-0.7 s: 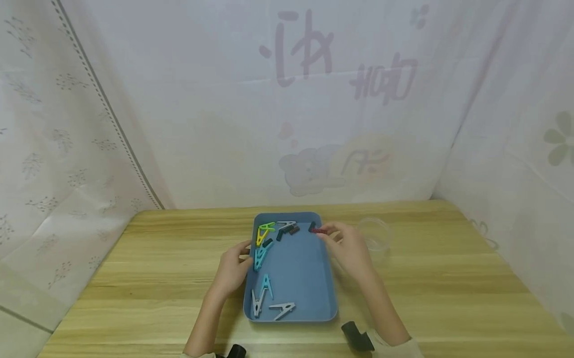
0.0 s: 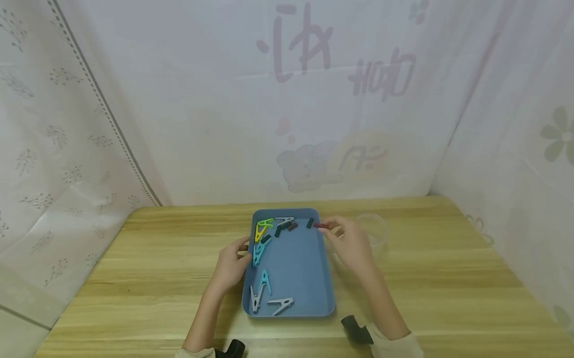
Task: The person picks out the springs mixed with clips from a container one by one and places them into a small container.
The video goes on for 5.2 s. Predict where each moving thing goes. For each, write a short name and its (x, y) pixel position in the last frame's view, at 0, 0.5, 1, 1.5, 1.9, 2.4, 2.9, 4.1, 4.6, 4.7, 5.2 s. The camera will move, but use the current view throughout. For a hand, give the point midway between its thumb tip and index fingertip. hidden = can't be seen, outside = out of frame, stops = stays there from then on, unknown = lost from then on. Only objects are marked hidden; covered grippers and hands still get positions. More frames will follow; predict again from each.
red spring: (320, 226) (322, 224) (329, 220) (332, 219) (334, 219) (338, 217) (343, 216) (353, 213) (356, 213) stops
right hand: (330, 227) (333, 226) (340, 223) (343, 222) (346, 222) (352, 221) (357, 219) (366, 217) (370, 216) stops

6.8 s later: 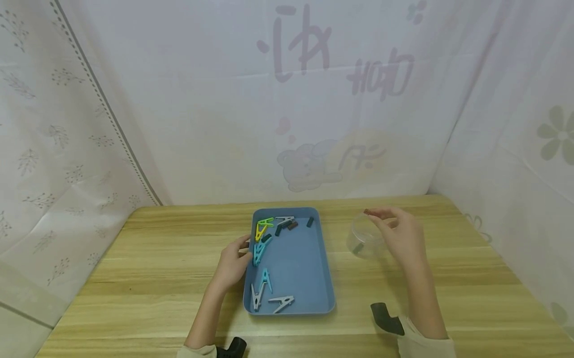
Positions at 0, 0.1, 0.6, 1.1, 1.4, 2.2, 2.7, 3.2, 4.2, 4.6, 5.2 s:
red spring: (370, 212) (370, 211) (373, 213) (375, 216) (375, 217) (374, 218) (372, 219) (372, 221) (366, 225) (353, 247) (353, 247)
right hand: (382, 214) (383, 215) (385, 215) (388, 217) (390, 219) (388, 221) (386, 224) (386, 225) (380, 229) (381, 226) (381, 223)

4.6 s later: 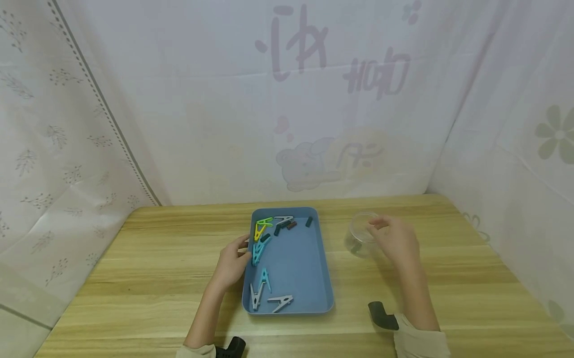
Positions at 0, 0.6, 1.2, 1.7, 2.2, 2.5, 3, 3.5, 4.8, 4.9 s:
right hand: (380, 226) (380, 223) (369, 220) (350, 217) (332, 218) (322, 220) (308, 220) (295, 223) (276, 232) (275, 233)

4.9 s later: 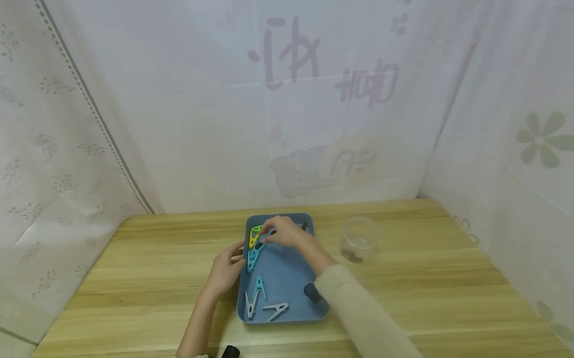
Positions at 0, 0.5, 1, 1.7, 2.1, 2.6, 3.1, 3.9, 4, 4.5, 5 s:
right hand: (270, 240) (271, 244) (271, 247) (272, 255) (272, 254) (270, 258) (271, 260) (275, 258) (274, 257) (270, 250) (270, 247)

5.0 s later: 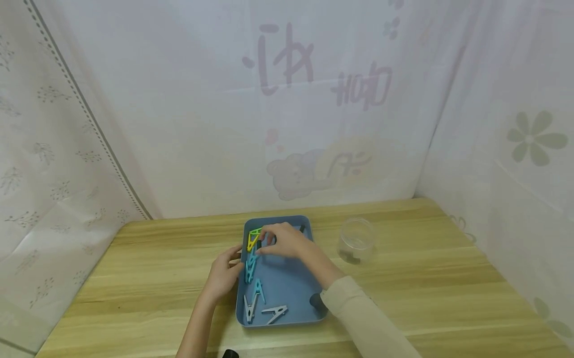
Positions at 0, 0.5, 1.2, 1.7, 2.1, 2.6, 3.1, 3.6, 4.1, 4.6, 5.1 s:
dark green spring: (259, 244) (262, 241) (267, 236) (273, 235) (277, 234) (282, 234) (286, 233) (294, 233) (302, 232) (308, 233) (312, 233)
right hand: (267, 249) (270, 246) (276, 242) (282, 240) (286, 240) (291, 238) (296, 237) (303, 237) (313, 234) (318, 235) (322, 235)

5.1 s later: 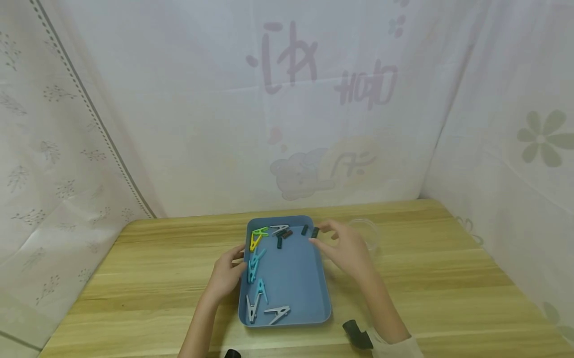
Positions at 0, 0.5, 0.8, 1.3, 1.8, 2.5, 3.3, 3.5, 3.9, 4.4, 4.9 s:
dark green spring: (315, 233) (318, 232) (322, 230) (326, 227) (333, 224) (342, 222) (352, 222) (355, 221) (360, 221) stops
right hand: (325, 235) (327, 234) (332, 232) (336, 230) (344, 226) (353, 223) (362, 222) (366, 222) (370, 222) stops

